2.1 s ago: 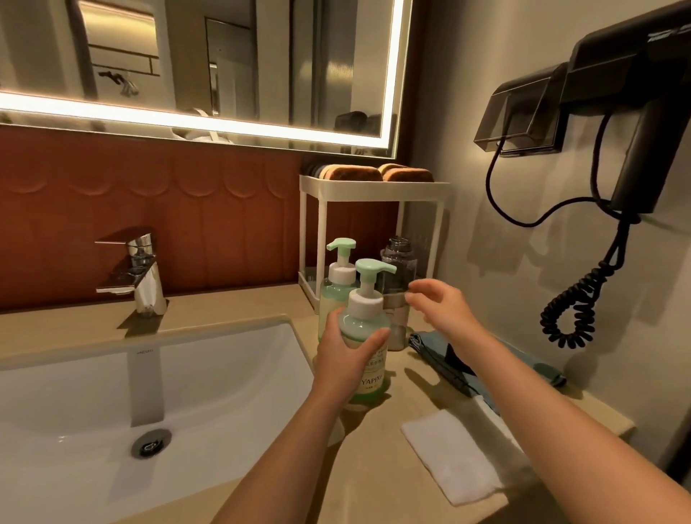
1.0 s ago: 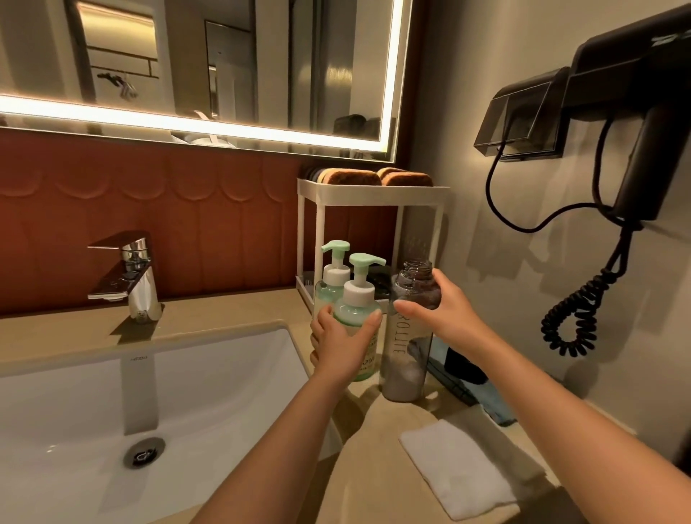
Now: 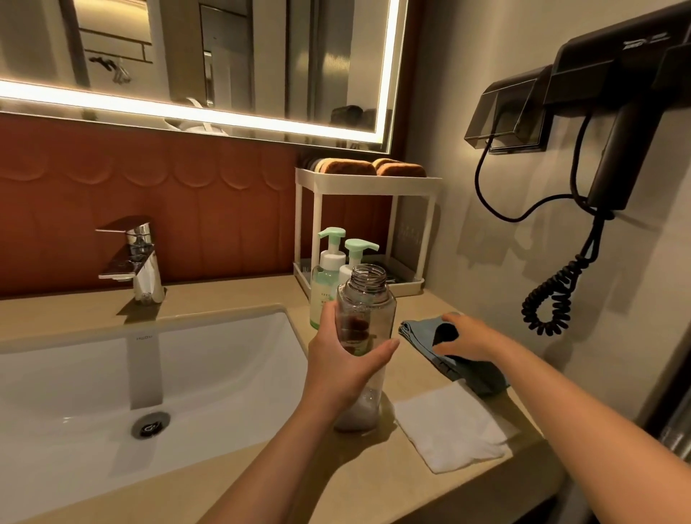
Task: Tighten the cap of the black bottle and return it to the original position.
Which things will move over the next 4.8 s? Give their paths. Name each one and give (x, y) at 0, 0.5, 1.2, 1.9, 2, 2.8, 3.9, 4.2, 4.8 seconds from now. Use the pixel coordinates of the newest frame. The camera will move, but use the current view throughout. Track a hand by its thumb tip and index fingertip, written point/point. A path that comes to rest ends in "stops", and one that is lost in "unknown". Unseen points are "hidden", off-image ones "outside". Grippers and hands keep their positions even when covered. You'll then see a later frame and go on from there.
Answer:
smoky gray transparent bottle: (362, 349) (362, 348) (365, 358) (365, 356) (364, 356) (366, 360) stops
black bottle cap: (445, 336) (431, 300) (384, 261) (369, 277) (368, 279) (360, 273) (369, 285) (371, 293) (371, 285)
right hand: (431, 346)/(441, 313) (419, 278)/(433, 287) (375, 249)/(389, 249) (345, 283)/(343, 246) (332, 280)/(353, 251) (321, 265)/(345, 247) (350, 276)/(326, 262) (327, 269)/(360, 260) (356, 294)/(353, 264)

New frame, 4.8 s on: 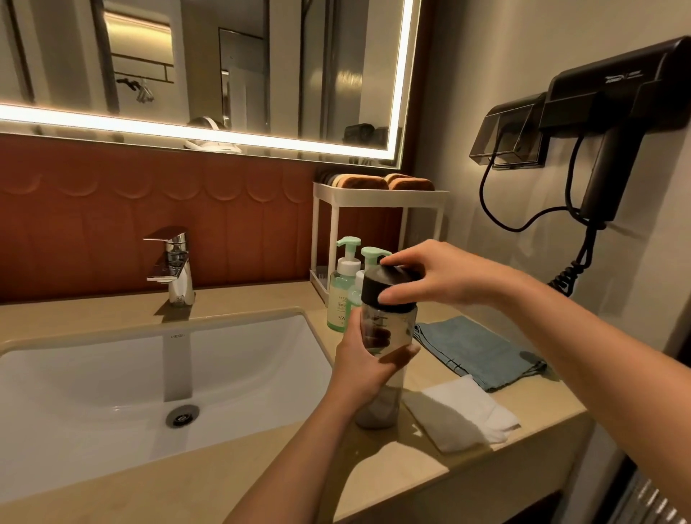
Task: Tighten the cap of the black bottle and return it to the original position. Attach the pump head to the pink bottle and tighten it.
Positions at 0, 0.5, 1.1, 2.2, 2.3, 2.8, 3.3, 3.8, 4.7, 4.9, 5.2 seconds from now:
smoky gray transparent bottle: (384, 353) (384, 353) (385, 356) (410, 311) (410, 308) (408, 302) (408, 302) (408, 302) hidden hidden hidden
black bottle cap: (388, 285) (386, 284) (387, 284) (415, 259) (414, 257) (413, 254) (413, 254) (413, 254) hidden hidden hidden
left hand: (418, 343)/(380, 301) (418, 343)/(381, 299) (419, 346)/(383, 299) (403, 330)/(394, 314) (405, 331)/(397, 316) (403, 326)/(401, 325) (337, 378)/(334, 367) outside unknown
right hand: (376, 292)/(371, 269) (355, 282)/(356, 251) (355, 296)/(387, 278) (397, 272)/(419, 237) (398, 270)/(417, 237) (418, 245)/(429, 221) (346, 322)/(344, 312) (120, 429)/(127, 421) outside outside outside

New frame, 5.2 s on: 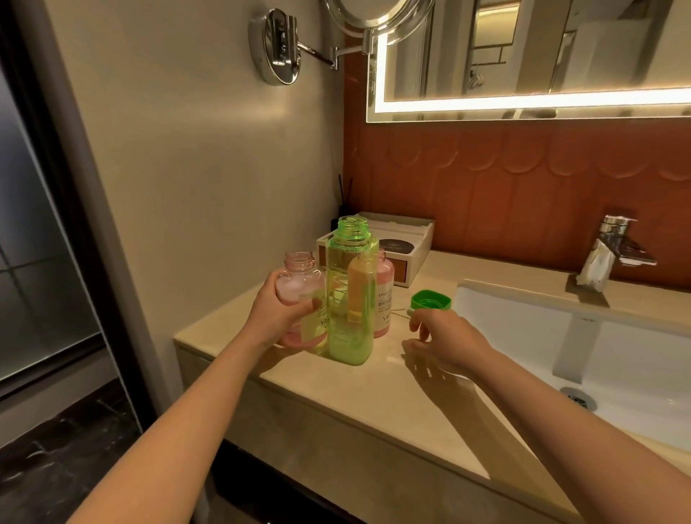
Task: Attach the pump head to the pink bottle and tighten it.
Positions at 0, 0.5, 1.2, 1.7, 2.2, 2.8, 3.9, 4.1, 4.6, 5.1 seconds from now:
pale pink soap bottle: (301, 301) (292, 330) (306, 337) (286, 307) (286, 306) (286, 314) (388, 360) (400, 351) (415, 346) (417, 347)
pink and white pump head: hidden hidden hidden hidden (334, 284) (394, 203) (498, 218) (497, 204) (446, 262) (433, 279)
left hand: (333, 300)/(303, 275) (317, 337)/(295, 294) (331, 347)/(307, 301) (307, 316)/(291, 276) (303, 312)/(288, 275) (306, 323)/(290, 281) (427, 368)/(391, 318) (433, 360)/(404, 314) (440, 355)/(414, 303) (445, 354)/(419, 305)
right hand: (403, 338)/(407, 326) (420, 335)/(423, 330) (400, 280)/(402, 280) (365, 272)/(361, 279) (371, 274)/(360, 281) (386, 189)/(389, 202) (520, 192)/(503, 208) (518, 175)/(498, 183) (429, 254)/(437, 238) (416, 282)/(415, 264)

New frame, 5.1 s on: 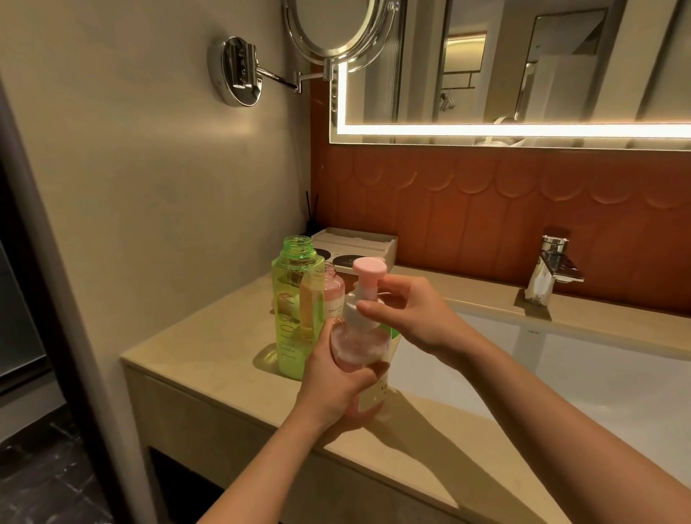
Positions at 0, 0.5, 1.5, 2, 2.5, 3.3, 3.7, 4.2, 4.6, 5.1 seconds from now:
pale pink soap bottle: (361, 362) (361, 362) (362, 360) (365, 363) (364, 362) (365, 362) (366, 369) (333, 387) (237, 370) (229, 320)
pink and white pump head: (365, 297) (362, 295) (363, 300) (363, 301) (365, 301) (369, 298) (372, 302) (330, 323) (229, 306) (222, 270)
left hand: (384, 369)/(360, 321) (383, 371)/(361, 319) (385, 374)/(365, 320) (379, 374)/(360, 316) (390, 367)/(367, 317) (375, 381)/(368, 338) (400, 367)/(367, 315) (363, 391)/(321, 334) (271, 363)/(230, 327) (254, 312)/(217, 294)
right hand: (350, 301)/(348, 283) (327, 296)/(330, 283) (350, 306)/(347, 290) (359, 298)/(344, 291) (350, 297)/(344, 288) (335, 314)/(340, 308) (344, 291)/(352, 308) (337, 310)/(319, 320) (351, 321)/(342, 328) (346, 310)/(349, 300)

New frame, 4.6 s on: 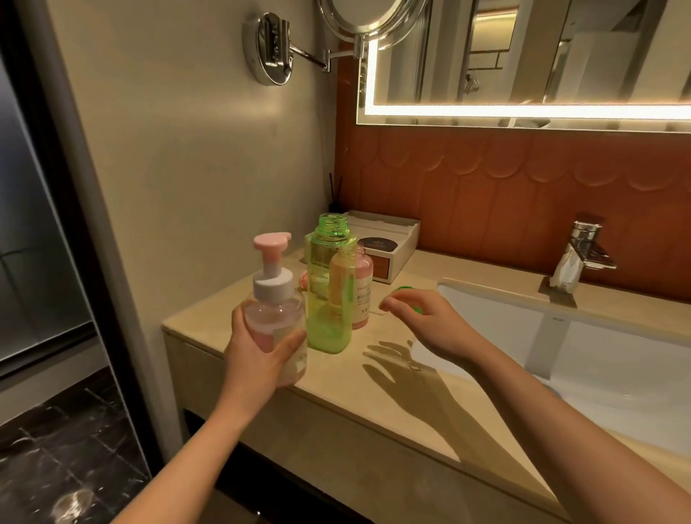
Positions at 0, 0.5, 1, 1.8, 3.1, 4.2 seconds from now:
pale pink soap bottle: (276, 337) (265, 293) (269, 275) stops
pink and white pump head: (273, 276) (261, 244) (266, 228) stops
pink and white pump head: (304, 281) (304, 281) (304, 281) (304, 281) (408, 248) (421, 228)
tall lime green transparent bottle: (330, 284) (330, 284) (330, 284) (330, 284) (332, 280) (309, 262)
left hand: (306, 333)/(268, 298) (288, 286)/(251, 269) (289, 267)/(252, 252) (265, 263)/(245, 253) (360, 285)/(303, 233) (382, 278)/(342, 235)
right hand: (383, 297)/(373, 304) (374, 287)/(377, 279) (366, 265)/(369, 266) (353, 256)/(348, 261) (398, 243)/(397, 247) (411, 219)/(409, 227)

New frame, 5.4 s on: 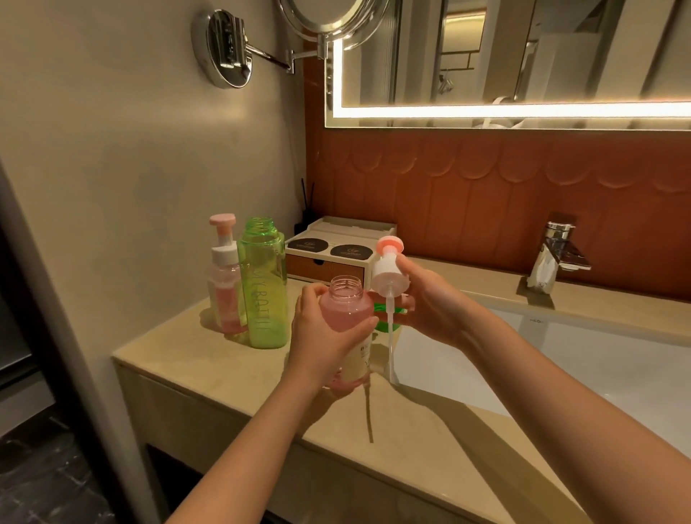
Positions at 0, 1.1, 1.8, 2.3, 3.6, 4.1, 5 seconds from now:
pink soap bottle: (348, 333) (364, 349) (364, 351) (365, 349) (369, 351) stops
pink and white pump head: (390, 273) (389, 257) (363, 283) (365, 286) stops
left hand: (375, 319)/(335, 286) (394, 343)/(364, 300) (384, 347)/(360, 304) (384, 350)/(363, 302) (397, 346)/(371, 303) (396, 350)/(375, 301) (374, 359)/(373, 317)
right hand: (386, 254)/(376, 266) (379, 256)/(378, 237) (349, 294)/(343, 278) (336, 306)/(350, 279) (352, 298)/(356, 272) (342, 297)/(334, 281) (335, 307)/(339, 292)

